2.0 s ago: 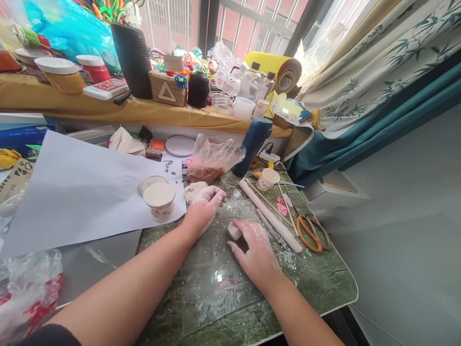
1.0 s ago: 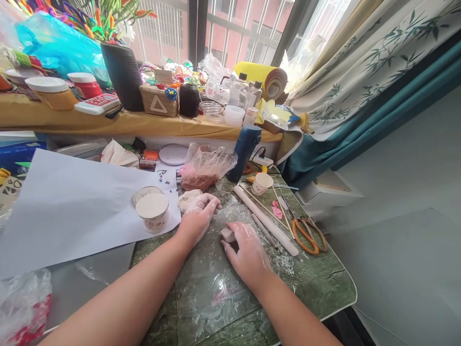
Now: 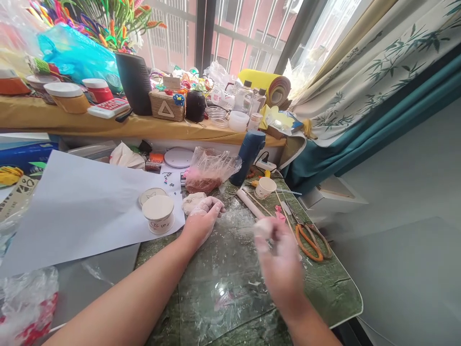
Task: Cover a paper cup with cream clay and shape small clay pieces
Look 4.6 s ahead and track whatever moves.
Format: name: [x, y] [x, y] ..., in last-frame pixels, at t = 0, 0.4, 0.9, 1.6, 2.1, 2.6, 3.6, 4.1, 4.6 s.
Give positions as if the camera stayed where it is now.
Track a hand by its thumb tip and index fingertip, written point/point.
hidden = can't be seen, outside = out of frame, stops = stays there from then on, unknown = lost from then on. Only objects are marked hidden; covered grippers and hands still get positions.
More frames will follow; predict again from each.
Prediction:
small cream clay block: [264, 229] [226, 243] [269, 228] [234, 242] [229, 240] [242, 234] [233, 242] [247, 235] [258, 241]
right hand: [261, 236]/[267, 219] [247, 256]/[249, 243] [280, 235]/[270, 224] [234, 252]/[232, 236] [242, 254]/[242, 233] [238, 239]/[245, 222] [233, 252]/[239, 231] [242, 242]/[245, 229] [255, 250]/[254, 232]

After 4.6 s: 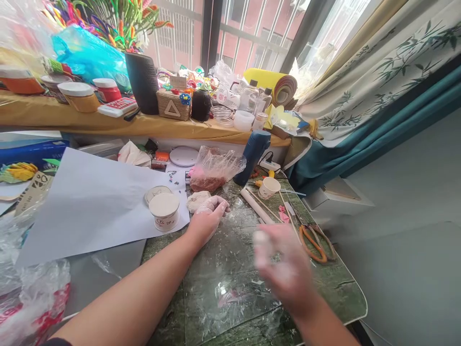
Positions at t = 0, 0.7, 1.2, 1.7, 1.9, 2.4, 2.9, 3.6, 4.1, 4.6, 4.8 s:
small cream clay block: [262, 240] [303, 227] [239, 243] [364, 224] [235, 243] [236, 241] [253, 233] [233, 243] [267, 223] [234, 236] [256, 218]
right hand: [259, 249]/[258, 232] [303, 241]/[308, 220] [238, 253]/[243, 230] [327, 231]/[359, 216] [242, 256]/[245, 233] [238, 249]/[236, 233] [262, 227]/[253, 222] [234, 254]/[233, 234] [266, 233]/[265, 213] [236, 244]/[231, 229] [255, 232]/[256, 213]

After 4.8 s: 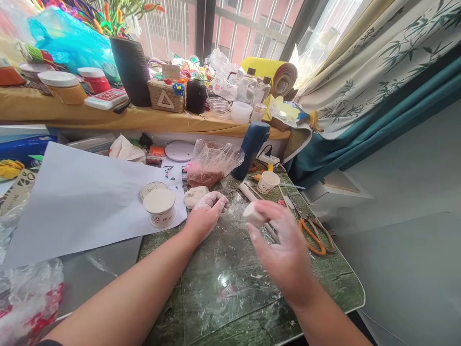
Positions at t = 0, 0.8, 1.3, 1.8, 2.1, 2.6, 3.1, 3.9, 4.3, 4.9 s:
small cream clay block: [254, 214] [242, 223] [230, 244] [230, 243] [230, 242] [245, 229] [242, 230] [237, 232] [231, 236] [236, 233]
right hand: [253, 228]/[254, 209] [242, 238]/[241, 218] [233, 258]/[235, 231] unknown

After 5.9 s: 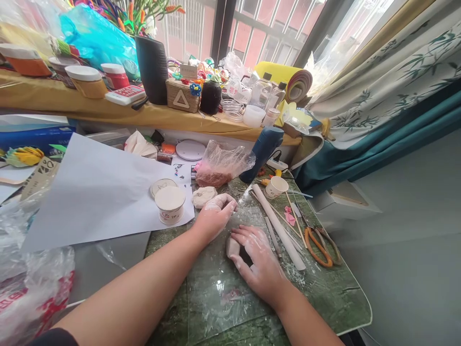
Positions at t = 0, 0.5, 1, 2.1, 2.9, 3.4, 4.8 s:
small cream clay block: [233, 247] [263, 229] [242, 236] hidden [252, 233] [271, 218] [238, 237]
right hand: [234, 259]/[231, 239] [256, 243]/[263, 222] [242, 240]/[243, 223] unknown

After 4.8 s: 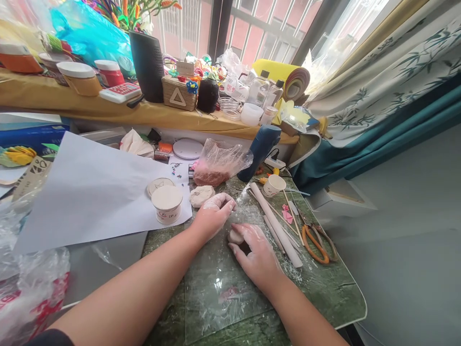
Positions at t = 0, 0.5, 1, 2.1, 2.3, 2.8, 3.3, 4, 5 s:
small cream clay block: [236, 235] [239, 233] [239, 234] [257, 222] [239, 231] [233, 243] [276, 220] [264, 216] [244, 230]
right hand: [234, 246]/[231, 226] [241, 241]/[248, 215] [247, 232]/[247, 218] [250, 235]/[258, 209] [239, 243]/[244, 219] [238, 252]/[230, 231] [265, 237]/[270, 215] [261, 228]/[266, 211] [244, 241]/[247, 217]

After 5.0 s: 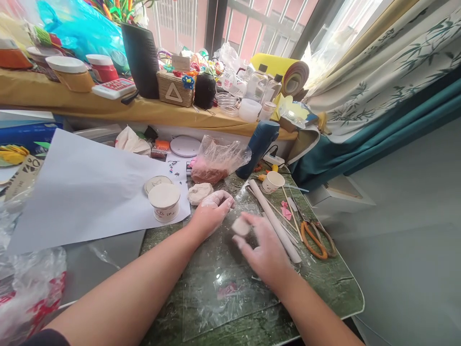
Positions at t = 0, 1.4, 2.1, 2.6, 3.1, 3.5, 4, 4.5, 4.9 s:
small cream clay block: [241, 227] [242, 228] [236, 231] [278, 211] [235, 234] [252, 223] [253, 228] [290, 207] [235, 234]
left hand: [233, 199]/[233, 207] [232, 199]/[234, 207] [233, 200]/[233, 208] [233, 199]/[233, 208] [233, 199]/[233, 207] [248, 228]/[250, 207] [256, 243]/[265, 216] [215, 185]/[225, 190] [223, 188]/[229, 195]
right hand: [242, 237]/[245, 214] [240, 235]/[242, 216] [236, 245]/[244, 216] [268, 225]/[286, 200] [234, 241]/[235, 220] [262, 224]/[252, 216] [264, 216]/[244, 215] [275, 224]/[285, 213] [233, 243]/[239, 222]

